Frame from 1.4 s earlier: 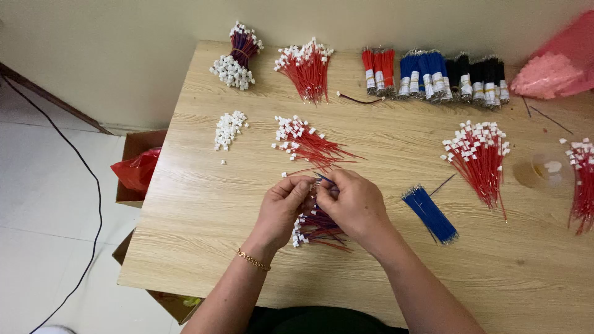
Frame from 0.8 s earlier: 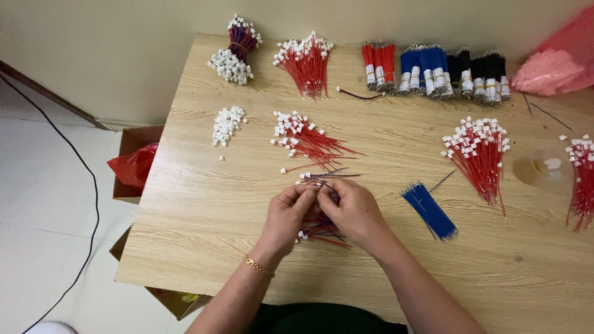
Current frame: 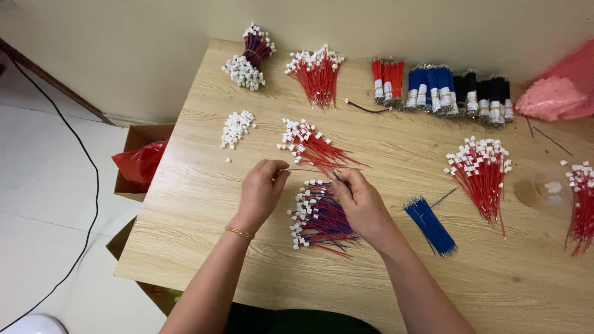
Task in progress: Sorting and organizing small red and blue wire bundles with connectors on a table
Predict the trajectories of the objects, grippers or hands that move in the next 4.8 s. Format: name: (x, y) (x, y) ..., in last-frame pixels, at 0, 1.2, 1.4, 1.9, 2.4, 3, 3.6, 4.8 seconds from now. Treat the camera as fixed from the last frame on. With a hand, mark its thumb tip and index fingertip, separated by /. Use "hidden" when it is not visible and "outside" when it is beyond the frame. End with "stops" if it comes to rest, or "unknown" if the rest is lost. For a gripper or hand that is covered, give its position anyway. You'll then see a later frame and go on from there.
red wire with white connector: (299, 170) (316, 185) (316, 186) (317, 187) (321, 190) hidden hidden hidden
red wire with white connector: hidden hidden hidden hidden hidden hidden (301, 150) (310, 176)
left hand: (288, 173)/(286, 167) (309, 184)/(316, 178) (309, 186)/(315, 179) (311, 187)/(317, 180) (313, 196)/(318, 190) (304, 177)/(305, 169) (296, 157)/(300, 150) (304, 178)/(309, 167)
right hand: (334, 181)/(334, 186) (326, 192)/(328, 189) (325, 192)/(327, 190) (327, 194)/(329, 195) (323, 198)/(325, 200) (330, 177)/(330, 179) (329, 155)/(330, 150) (323, 180)/(324, 182)

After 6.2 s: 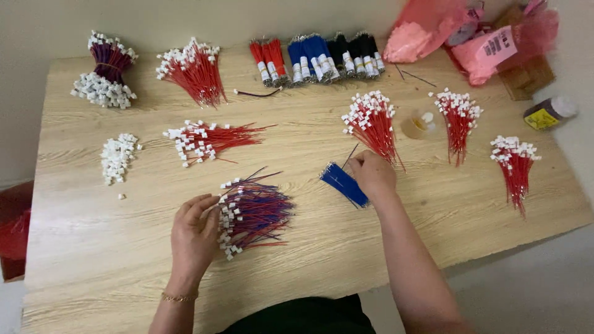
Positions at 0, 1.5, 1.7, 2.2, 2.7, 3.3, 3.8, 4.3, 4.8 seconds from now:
single blue wire: (350, 156) (253, 188) (246, 191) (245, 190) (237, 184) hidden hidden hidden hidden
red wire with white connector: hidden hidden hidden hidden hidden hidden hidden (204, 167) (215, 181)
left hand: (215, 210)/(218, 200) (241, 196)/(241, 189) (233, 198)/(233, 190) (225, 199)/(227, 189) (235, 195)/(234, 190) (216, 162)/(211, 154) (209, 155)/(208, 151) (197, 169)/(203, 161) (204, 178)/(216, 172)
right hand: (351, 159)/(355, 164) (251, 218)/(250, 220) (240, 218)/(242, 209) (239, 216)/(238, 212) (237, 199)/(237, 194) (246, 176)/(245, 176) (229, 159)/(231, 158) (217, 169)/(221, 169) (224, 183)/(229, 183)

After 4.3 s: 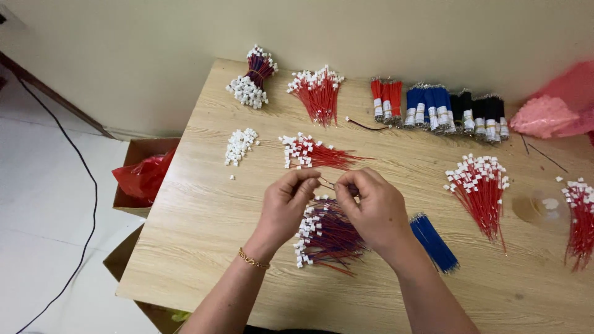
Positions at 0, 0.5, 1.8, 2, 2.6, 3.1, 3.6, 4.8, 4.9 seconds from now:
small bunch of blue wires: hidden hidden hidden hidden (451, 219) (475, 213) (480, 238) (392, 198) (386, 199)
red wire with white connector: (320, 180) (325, 195) hidden hidden hidden hidden hidden hidden hidden
red wire with white connector: hidden hidden hidden hidden (357, 129) (384, 176) (454, 218) (362, 197) (359, 197)
left hand: (314, 179)/(321, 174) (318, 189)/(328, 187) (335, 141)/(338, 139) (335, 143)/(337, 146) (343, 130)/(346, 127) (380, 183)/(387, 171) (427, 215)/(432, 215) (357, 195)/(359, 195) (353, 195)/(357, 194)
right hand: (337, 187)/(339, 188) (341, 201)/(344, 203) (418, 211)/(424, 207) (430, 230)/(441, 222) (448, 227)/(455, 227) (476, 222)/(469, 219) (479, 234)/(473, 227) (377, 201)/(375, 197) (374, 201)/(373, 198)

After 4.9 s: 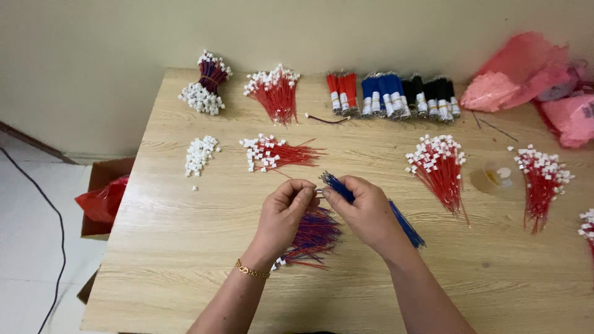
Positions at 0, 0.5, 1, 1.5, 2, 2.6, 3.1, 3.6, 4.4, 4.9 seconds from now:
small bunch of blue wires: (340, 188) (325, 192) (322, 193) (318, 194) (312, 197) (358, 153) (325, 164) (316, 181) (307, 192) (304, 194)
red wire with white connector: (317, 190) (302, 194) (302, 194) (301, 195) (299, 195) hidden hidden hidden hidden hidden
red wire with white connector: hidden hidden hidden hidden hidden hidden hidden (286, 183) (284, 194) (287, 195)
left hand: (310, 189)/(315, 187) (294, 193)/(302, 185) (294, 193)/(301, 186) (294, 193)/(300, 186) (296, 198)/(300, 192) (279, 178)/(279, 176) (279, 156)/(277, 152) (285, 185)/(283, 173) (279, 194)/(280, 182) (282, 196)/(280, 188)
right hand: (328, 192)/(328, 189) (313, 197)/(318, 196) (312, 198)/(316, 195) (309, 199)/(315, 194) (302, 199)/(307, 197) (353, 155)/(346, 160) (311, 168)/(315, 167) (300, 188)/(303, 185) (297, 198)/(301, 194) (293, 200)/(299, 196)

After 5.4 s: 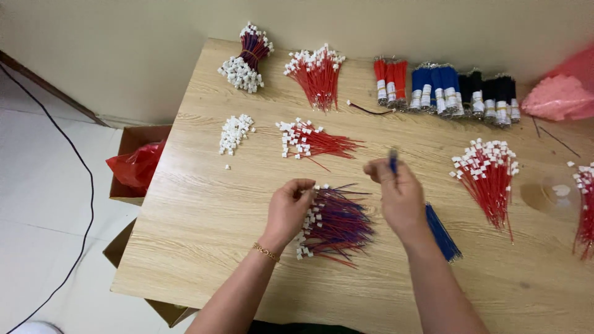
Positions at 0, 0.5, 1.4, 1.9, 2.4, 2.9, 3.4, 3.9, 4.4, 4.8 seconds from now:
small bunch of blue wires: (394, 163) (359, 164) (358, 191) (361, 189) (356, 191) (348, 190) (409, 153) (362, 166) (367, 171) (368, 182)
left hand: (316, 195)/(315, 187) (309, 147)/(309, 143) (330, 183)/(333, 181) (326, 186)/(331, 177) (323, 188)/(329, 180) (330, 191)/(335, 184) (310, 175)/(309, 169) (315, 154)/(312, 153) (315, 158)/(311, 157) (317, 165)/(318, 157)
right hand: (382, 164)/(372, 165) (357, 164)/(351, 170) (343, 193)/(344, 191) (347, 191)/(350, 188) (340, 194)/(345, 191) (337, 192)/(341, 189) (398, 153)/(387, 158) (354, 169)/(355, 177) (354, 178)/(355, 177) (349, 184)/(351, 184)

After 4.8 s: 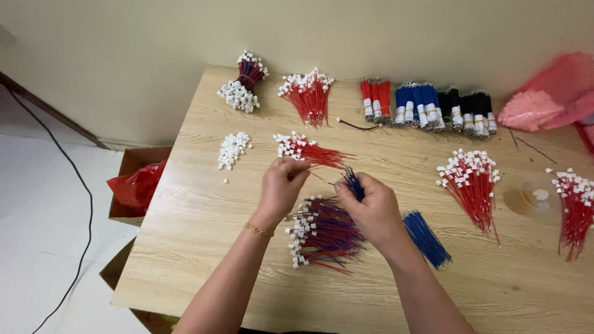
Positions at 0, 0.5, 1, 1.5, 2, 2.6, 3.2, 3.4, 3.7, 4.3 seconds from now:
small bunch of blue wires: (355, 185) (342, 196) (344, 196) (337, 197) (388, 159) (348, 182) (350, 192) stops
red wire with white connector: (315, 167) (313, 193) (316, 195) (321, 197) hidden hidden hidden hidden hidden hidden
red wire with white connector: hidden hidden hidden hidden hidden (309, 172) (323, 188) stops
left hand: (309, 173)/(310, 166) (312, 198)/(313, 186) (315, 199)/(315, 188) (320, 202)/(320, 192) (300, 188)/(298, 181) (297, 172)/(300, 169) (317, 192)/(322, 182) stops
right hand: (337, 187)/(339, 188) (331, 197)/(337, 194) (333, 196)/(340, 195) (328, 198)/(331, 198) (379, 159)/(370, 163) (335, 183)/(336, 186) (337, 189)/(340, 187) (336, 192)/(340, 191) stops

